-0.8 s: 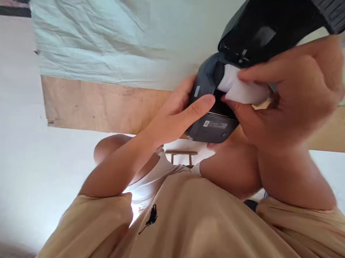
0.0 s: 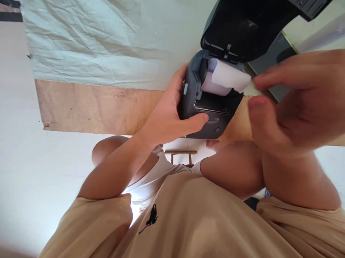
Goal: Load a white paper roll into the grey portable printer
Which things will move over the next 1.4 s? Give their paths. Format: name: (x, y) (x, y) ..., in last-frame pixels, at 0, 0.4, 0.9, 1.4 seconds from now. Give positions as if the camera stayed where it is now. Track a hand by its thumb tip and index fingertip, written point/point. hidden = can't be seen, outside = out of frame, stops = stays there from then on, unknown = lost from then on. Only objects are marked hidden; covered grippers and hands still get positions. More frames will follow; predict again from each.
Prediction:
white paper roll: (222, 79) (226, 83) (217, 101) (216, 117)
left hand: (208, 114)/(199, 63) (206, 122)/(207, 65) (206, 112)/(201, 65) (209, 114)/(201, 65)
right hand: (253, 102)/(252, 81) (236, 96)/(241, 68) unknown

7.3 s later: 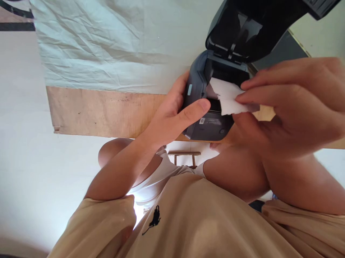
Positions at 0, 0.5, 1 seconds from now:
white paper roll: (226, 96) (221, 104) (214, 130)
left hand: (202, 104)/(205, 73) (208, 122)/(203, 57) (216, 101)/(207, 72)

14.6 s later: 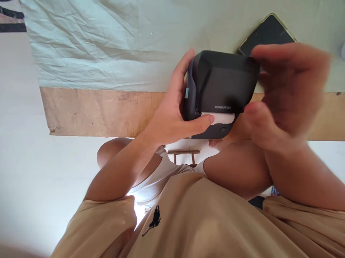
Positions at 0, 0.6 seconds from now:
left hand: (208, 117)/(201, 52) (213, 91)/(210, 60)
right hand: (241, 111)/(253, 56) (231, 103)/(241, 48)

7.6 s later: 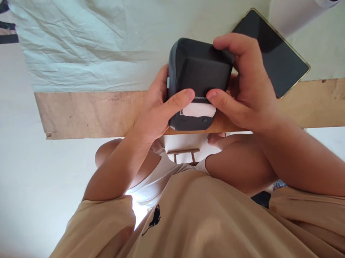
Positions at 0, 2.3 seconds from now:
left hand: (193, 80)/(190, 70) (192, 79)/(197, 74)

